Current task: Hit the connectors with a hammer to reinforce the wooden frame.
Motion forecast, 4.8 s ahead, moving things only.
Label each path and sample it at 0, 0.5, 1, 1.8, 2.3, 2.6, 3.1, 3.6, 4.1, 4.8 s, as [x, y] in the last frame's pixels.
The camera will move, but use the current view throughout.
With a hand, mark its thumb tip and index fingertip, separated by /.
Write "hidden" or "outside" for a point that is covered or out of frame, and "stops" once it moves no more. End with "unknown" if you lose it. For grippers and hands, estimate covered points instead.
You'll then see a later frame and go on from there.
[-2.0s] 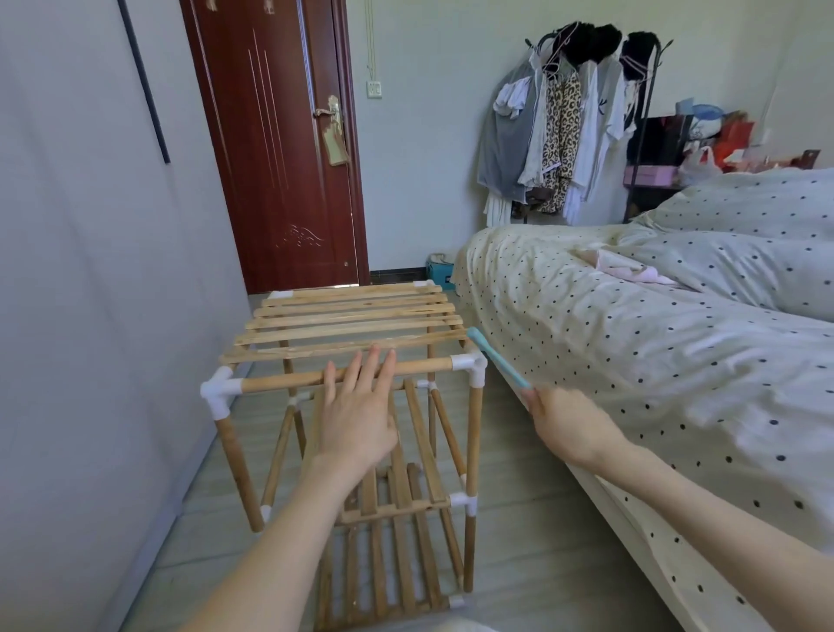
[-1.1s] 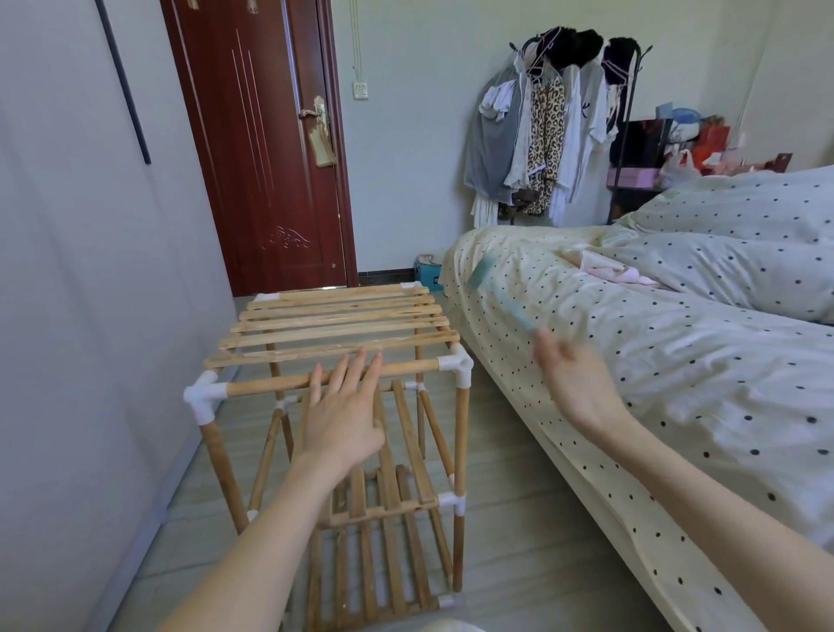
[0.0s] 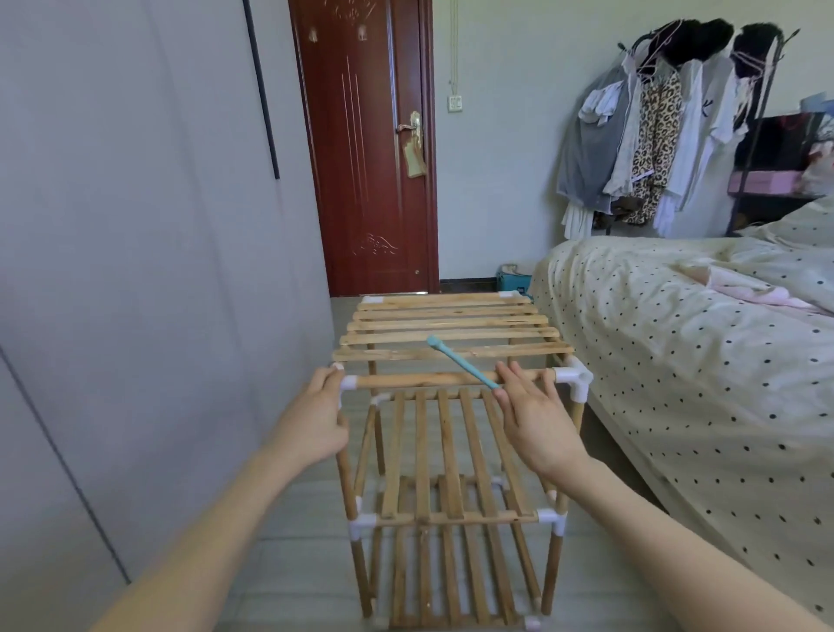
wooden slatted rack with white connectors: [450, 430] [470, 434] [463, 441] stops
small teal hammer: [464, 364] [527, 344] [482, 412] [554, 282] [530, 286] [570, 293] [576, 297] [456, 431] [233, 582] outside
left hand: [341, 408]/[343, 357] [394, 418]/[408, 351] [380, 431]/[405, 366] [375, 434]/[407, 367] [375, 437]/[405, 367] [375, 437]/[405, 367] [375, 436]/[406, 366] [353, 454]/[366, 383] [250, 569]/[258, 578] outside
right hand: [496, 387]/[494, 366] [558, 364]/[547, 383] [520, 410]/[546, 453] [565, 334]/[571, 375] [561, 339]/[557, 381] [566, 356]/[563, 401] [559, 356]/[558, 404] [496, 435]/[519, 485] [279, 590]/[283, 589] outside

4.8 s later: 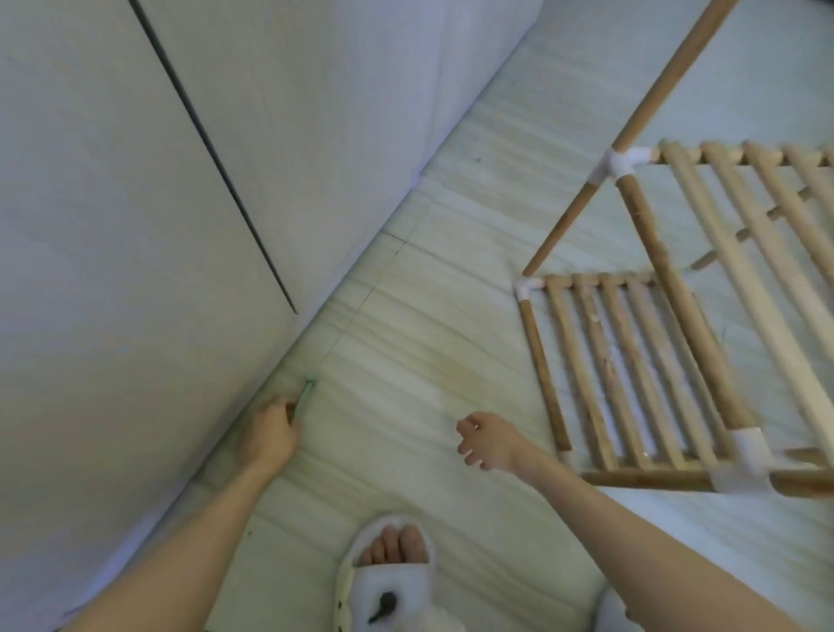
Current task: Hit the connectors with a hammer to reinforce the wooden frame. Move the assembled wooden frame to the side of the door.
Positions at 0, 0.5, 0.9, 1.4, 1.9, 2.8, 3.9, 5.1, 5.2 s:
wooden slatted rack with white connectors: [704, 287] [704, 287] [704, 287] [788, 257] [746, 330] outside outside outside outside
small teal hammer: [301, 404] [275, 527] [275, 527] hidden hidden hidden hidden hidden hidden
left hand: [297, 418]/[290, 406] [361, 385]/[365, 369] outside outside unknown
right hand: [461, 423]/[458, 439] [529, 377]/[513, 392] unknown

